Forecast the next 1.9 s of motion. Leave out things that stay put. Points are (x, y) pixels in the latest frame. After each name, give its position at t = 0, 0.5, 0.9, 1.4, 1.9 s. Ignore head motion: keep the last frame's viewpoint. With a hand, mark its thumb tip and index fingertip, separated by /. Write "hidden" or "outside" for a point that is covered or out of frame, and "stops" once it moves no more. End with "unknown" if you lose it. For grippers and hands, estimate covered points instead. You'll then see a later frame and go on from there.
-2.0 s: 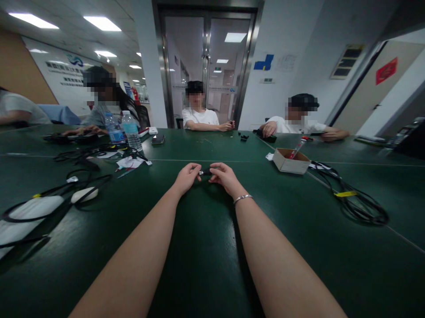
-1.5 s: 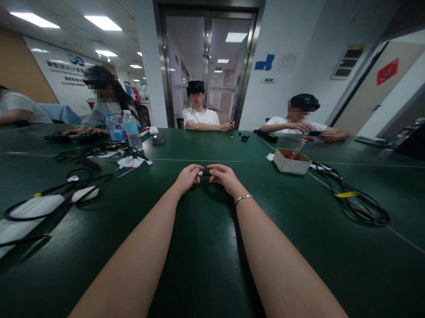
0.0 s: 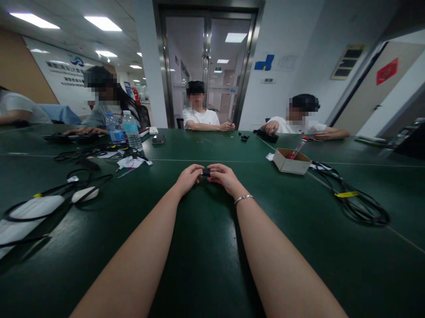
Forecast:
right hand: (210, 174)/(209, 168) (210, 175)/(208, 168) (210, 175)/(208, 168) (210, 175)/(208, 168) (205, 182)/(206, 176)

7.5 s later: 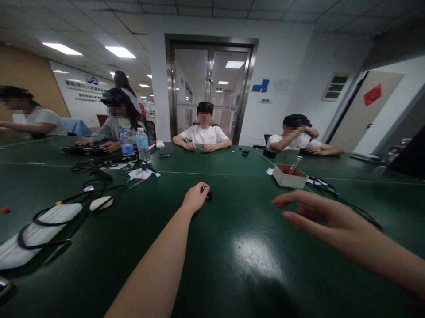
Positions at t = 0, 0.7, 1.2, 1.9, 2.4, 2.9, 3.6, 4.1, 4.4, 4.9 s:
small black gadget with silver metal tip: (209, 194) (206, 187) (208, 187) (207, 188) (208, 188) (207, 189) (208, 186) (208, 186) (208, 186) (208, 190)
left hand: (208, 188)/(209, 189) (203, 182)/(204, 184) (205, 182)/(205, 187) (206, 182)/(205, 182) (207, 182)/(205, 184) (206, 180)/(204, 189) (204, 178)/(203, 192) (203, 177)/(203, 191) (202, 176)/(203, 191) (206, 179)/(205, 190)
right hand: (289, 218)/(285, 208) (209, 185)/(209, 182) (209, 183)/(212, 182) (209, 185)/(211, 183) (209, 186)/(212, 184) (207, 187)/(211, 185) (208, 190)/(211, 183) (207, 189)/(211, 183) (208, 189)/(212, 182) (208, 185)/(212, 184)

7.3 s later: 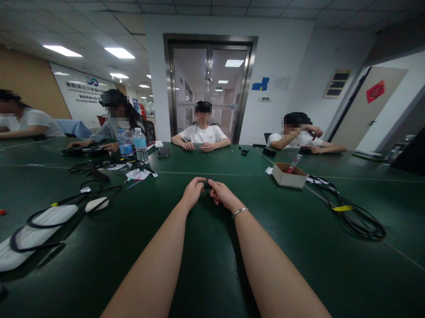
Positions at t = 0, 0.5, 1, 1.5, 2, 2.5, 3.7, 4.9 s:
left hand: (202, 182)/(206, 181) (201, 182)/(205, 181) (203, 182)/(206, 180) (207, 185)/(206, 180) (210, 187)/(207, 184) (207, 184)/(206, 183) (205, 183)/(206, 181) (202, 183)/(206, 183)
right hand: (208, 180)/(209, 187) (207, 180)/(210, 187) (208, 181)/(209, 186) (211, 177)/(210, 189) (211, 184)/(210, 187) (209, 189)/(211, 183) stops

